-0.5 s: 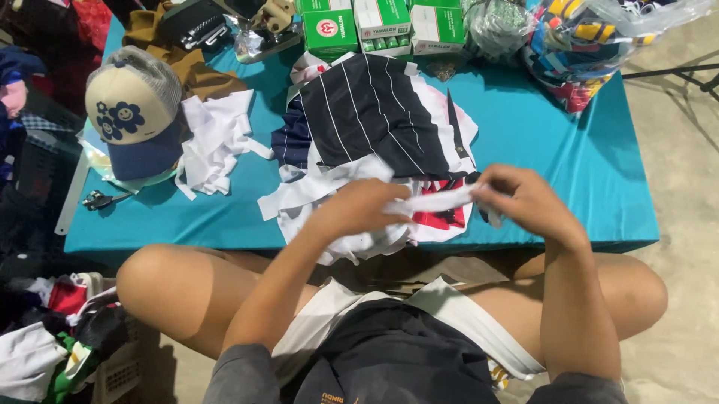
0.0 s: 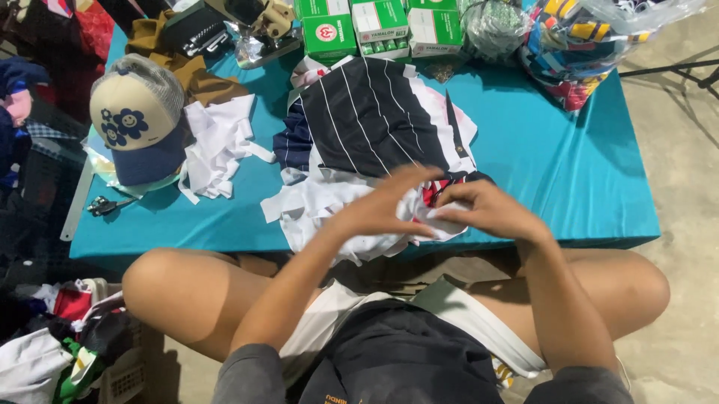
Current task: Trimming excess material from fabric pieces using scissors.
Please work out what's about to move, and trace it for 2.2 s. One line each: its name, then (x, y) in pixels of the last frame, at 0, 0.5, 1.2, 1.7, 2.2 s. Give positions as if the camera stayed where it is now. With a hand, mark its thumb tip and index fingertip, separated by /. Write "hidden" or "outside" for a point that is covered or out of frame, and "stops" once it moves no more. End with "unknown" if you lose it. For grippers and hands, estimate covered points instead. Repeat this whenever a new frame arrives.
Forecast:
white fabric strip: (438, 212) (433, 210) (399, 177) (403, 177) (415, 183)
left hand: (430, 239)/(436, 173) (459, 232)/(453, 178) (413, 182)/(420, 164) (409, 173)/(415, 155) (416, 183)/(423, 160)
right hand: (438, 211)/(435, 210) (430, 180)/(462, 152) (444, 180)/(454, 179) (444, 213)/(450, 209) (472, 171)/(465, 173)

